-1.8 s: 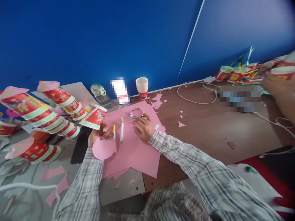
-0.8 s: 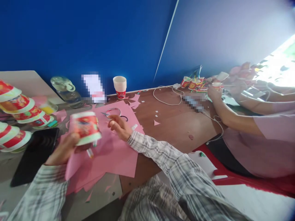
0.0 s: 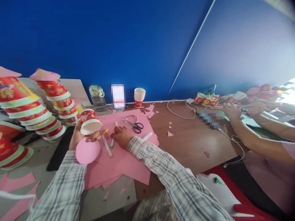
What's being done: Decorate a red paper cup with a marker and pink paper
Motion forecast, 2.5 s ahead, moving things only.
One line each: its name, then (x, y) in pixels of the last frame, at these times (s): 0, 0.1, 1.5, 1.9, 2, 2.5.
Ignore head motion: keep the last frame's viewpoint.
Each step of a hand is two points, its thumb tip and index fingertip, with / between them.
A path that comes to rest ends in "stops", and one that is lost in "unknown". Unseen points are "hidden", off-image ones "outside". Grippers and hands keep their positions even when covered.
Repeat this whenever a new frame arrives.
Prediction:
red patterned paper cup: (90, 122) (90, 122) hidden (100, 123) (101, 123) (104, 123)
pink paper circle: (88, 150) (87, 151) hidden (95, 152) (96, 152) (101, 153)
white marker with yellow end: (107, 147) (107, 147) (105, 147) (134, 120) (130, 114) (121, 117)
right hand: (115, 138)/(112, 137) (115, 139)/(112, 137) (107, 152)/(104, 158) (138, 121)/(136, 120) (135, 115)/(136, 115) (122, 118)/(120, 116)

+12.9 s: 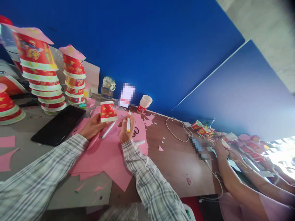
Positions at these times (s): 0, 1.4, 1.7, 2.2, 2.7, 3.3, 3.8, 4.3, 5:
white marker with yellow end: (129, 122) (122, 125) (122, 126) (122, 126) (122, 125) (123, 125) (123, 125) (123, 126) (120, 125)
right hand: (125, 121)/(126, 116) (119, 122)/(116, 120) stops

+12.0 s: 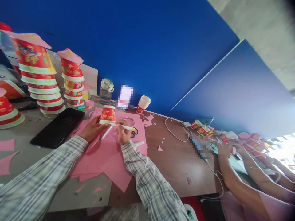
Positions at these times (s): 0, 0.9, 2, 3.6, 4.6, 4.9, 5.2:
right hand: (118, 124)/(116, 124) (118, 123)/(117, 123) (119, 122)/(121, 117) (116, 126)/(114, 120) stops

